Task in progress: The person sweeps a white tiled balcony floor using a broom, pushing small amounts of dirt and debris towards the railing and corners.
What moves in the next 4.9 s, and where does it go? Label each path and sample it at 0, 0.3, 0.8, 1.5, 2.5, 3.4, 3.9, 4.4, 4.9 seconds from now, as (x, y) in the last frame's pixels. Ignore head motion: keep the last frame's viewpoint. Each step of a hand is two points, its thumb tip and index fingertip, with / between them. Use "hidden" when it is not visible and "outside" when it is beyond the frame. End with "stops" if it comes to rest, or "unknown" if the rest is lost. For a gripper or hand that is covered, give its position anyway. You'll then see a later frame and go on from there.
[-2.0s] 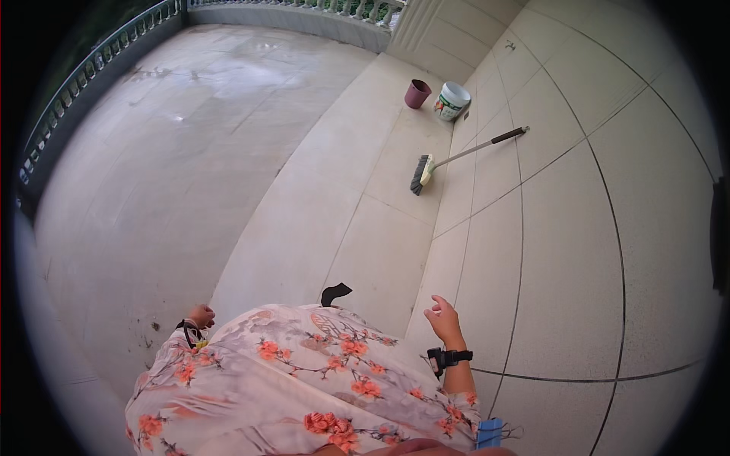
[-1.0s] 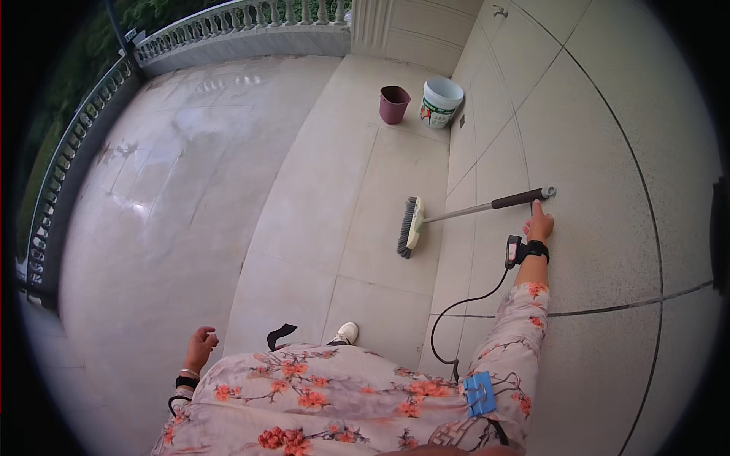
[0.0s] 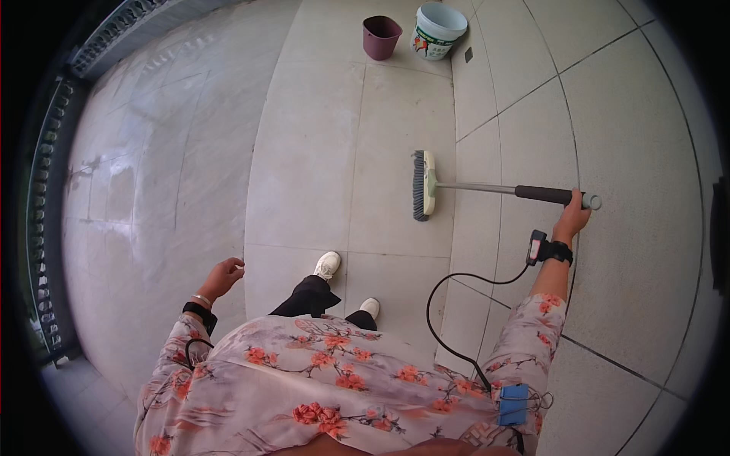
long-handled broom with gray bristles: (481, 187) (445, 222) (411, 236) (421, 134) (403, 224) (390, 238) (402, 159) (359, 242) (386, 268)
left hand: (241, 272)/(242, 266) (330, 234)/(337, 223) (423, 277)/(426, 275) (422, 184)/(428, 181) (384, 284)/(390, 283) (362, 295)/(367, 294) (383, 204)/(390, 206) (324, 309)/(332, 308) (349, 308)/(355, 309)
right hand: (577, 189)/(575, 193) (466, 291)/(480, 280) (446, 345)/(458, 320) (444, 244)/(443, 229) (372, 347)/(386, 326) (344, 352)/(363, 334) (376, 257)/(391, 242) (297, 381)/(325, 363) (329, 354)/(345, 343)

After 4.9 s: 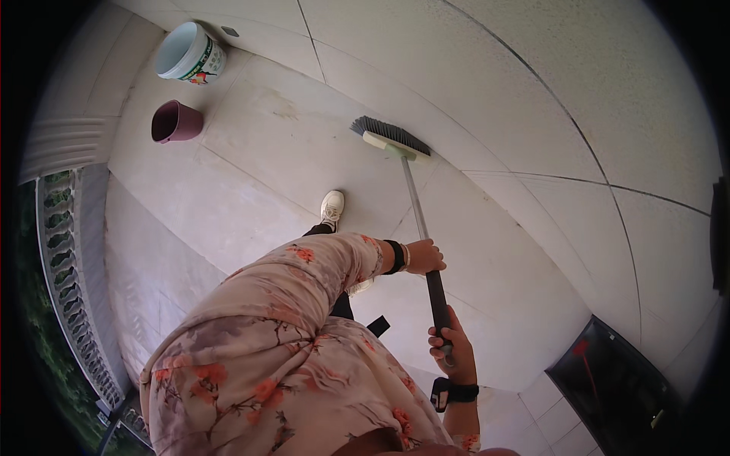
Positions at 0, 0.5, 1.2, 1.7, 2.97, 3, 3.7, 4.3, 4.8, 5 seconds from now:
long-handled broom with gray bristles: (416, 207) (365, 177) (318, 234) (396, 257) (361, 307) (359, 316) (388, 188) (413, 231) (417, 222) (388, 263)
left hand: (427, 273)/(430, 269) (395, 241)/(397, 236) (367, 292)/(371, 286) (403, 324)/(407, 319) (323, 346)/(326, 347) (317, 359)/(321, 360) (364, 251)/(369, 249) (375, 275)/(376, 276) (379, 273)/(380, 273) (343, 327)/(347, 323)
right hand: (445, 332)/(448, 307) (428, 295)/(425, 272) (433, 329)/(417, 316) (422, 375)/(423, 363) (305, 393)/(301, 381) (298, 402)/(295, 392) (368, 312)/(358, 303) (352, 331)/(344, 328) (361, 333)/(351, 330) (320, 384)/(318, 375)

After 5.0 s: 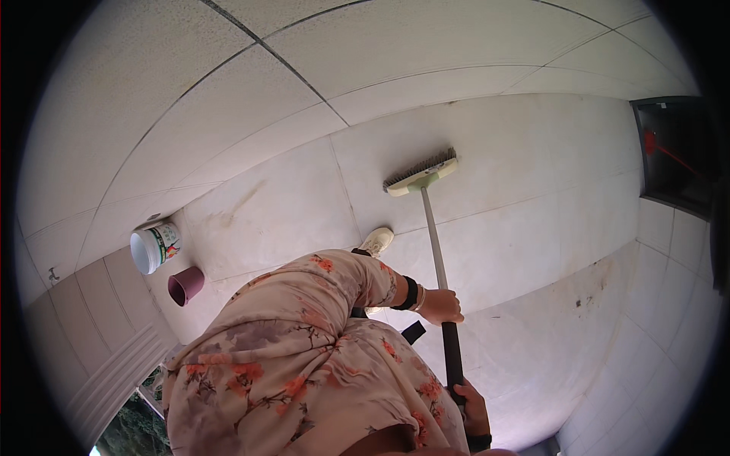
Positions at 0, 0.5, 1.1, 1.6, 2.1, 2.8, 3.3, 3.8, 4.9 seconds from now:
long-handled broom with gray bristles: (436, 246) (379, 201) (379, 209) (462, 279) (407, 196) (419, 237) (368, 210) (467, 291) (403, 195)
left hand: (446, 324)/(447, 318) (409, 255)/(411, 252) (409, 266)/(410, 263) (465, 350)/(471, 344) (425, 257)/(425, 254) (425, 316)/(427, 309) (382, 253)/(388, 245) (471, 352)/(472, 351) (436, 247)/(435, 246)
right hand: (457, 385)/(451, 379) (450, 298)/(442, 296) (447, 315)/(435, 301) (469, 410)/(469, 393) (455, 310)/(448, 295) (446, 387)/(442, 366) (422, 288)/(415, 282) (470, 416)/(465, 403) (468, 290)/(458, 284)

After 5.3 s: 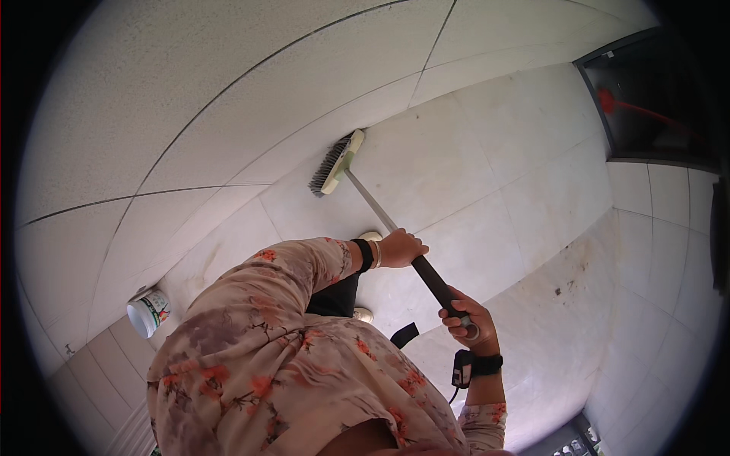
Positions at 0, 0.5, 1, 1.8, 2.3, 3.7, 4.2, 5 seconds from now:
long-handled broom with gray bristles: (374, 205) (461, 284) (344, 250) (412, 168) (459, 266) (412, 205) (443, 337) (415, 196)
left hand: (416, 258)/(415, 255) (457, 344)/(459, 342) (398, 323)/(398, 315) (438, 233)/(438, 233) (449, 340)/(448, 335) (389, 242)/(391, 243) (404, 343)/(407, 345) (406, 245)/(408, 244)
right hand: (455, 303)/(441, 287) (449, 396)/(447, 391) (447, 371)/(431, 357) (463, 290)/(454, 275) (441, 404)/(440, 390) (389, 295)/(388, 282) (383, 370)/(385, 366) (402, 301)/(402, 287)

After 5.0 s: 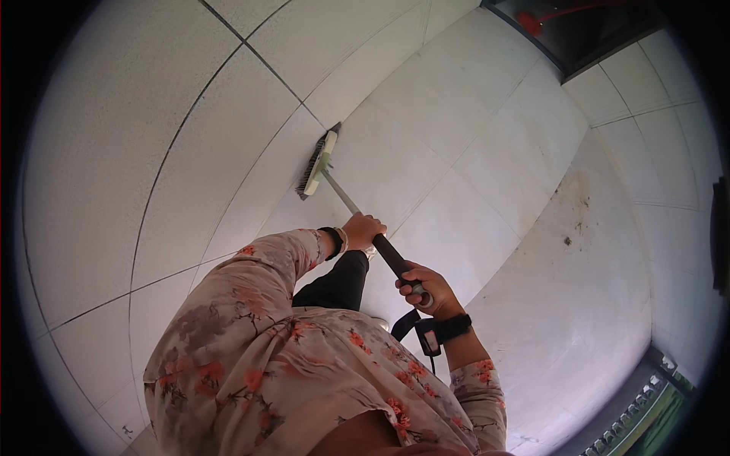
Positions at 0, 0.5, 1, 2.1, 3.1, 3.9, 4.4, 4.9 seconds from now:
long-handled broom with gray bristles: (344, 197) (419, 187) (420, 182) (322, 222) (388, 198) (298, 248) (317, 183) (311, 192)
left hand: (381, 241)/(381, 239) (445, 256)/(443, 255) (449, 252)/(446, 251) (365, 266)/(367, 262) (424, 271)/(420, 268) (368, 298)/(366, 291) (373, 241)/(369, 239) (360, 241)/(358, 238)
right hand: (413, 278)/(404, 269) (479, 325)/(470, 300) (483, 318)/(471, 296) (414, 293)/(401, 282) (456, 336)/(452, 310) (419, 324)/(405, 308) (406, 287)/(402, 268) (386, 264)/(379, 254)

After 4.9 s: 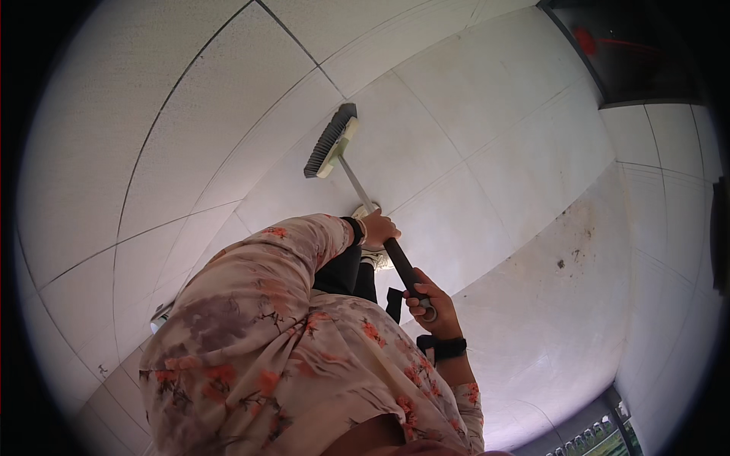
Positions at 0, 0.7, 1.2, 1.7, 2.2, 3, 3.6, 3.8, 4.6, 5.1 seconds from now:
long-handled broom with gray bristles: (359, 189) (453, 263) (450, 281) (476, 282) (335, 217) (417, 221) (410, 259) (356, 253) (408, 233) (488, 259)
left hand: (393, 249)/(392, 245) (452, 332)/(451, 331) (434, 331)/(435, 331) (452, 347)/(453, 346) (376, 254)/(377, 251) (451, 276)/(451, 275) (442, 340)/(443, 335) (412, 324)/(417, 318) (433, 294)/(435, 290) (481, 316)/(481, 315)
right hand: (424, 290)/(416, 274) (463, 401)/(460, 378) (436, 386)/(436, 371) (438, 418)/(447, 394) (425, 286)/(410, 278) (501, 329)/(489, 311) (480, 401)/(469, 377) (474, 361)/(456, 347) (472, 339)/(462, 319) (477, 371)/(480, 350)

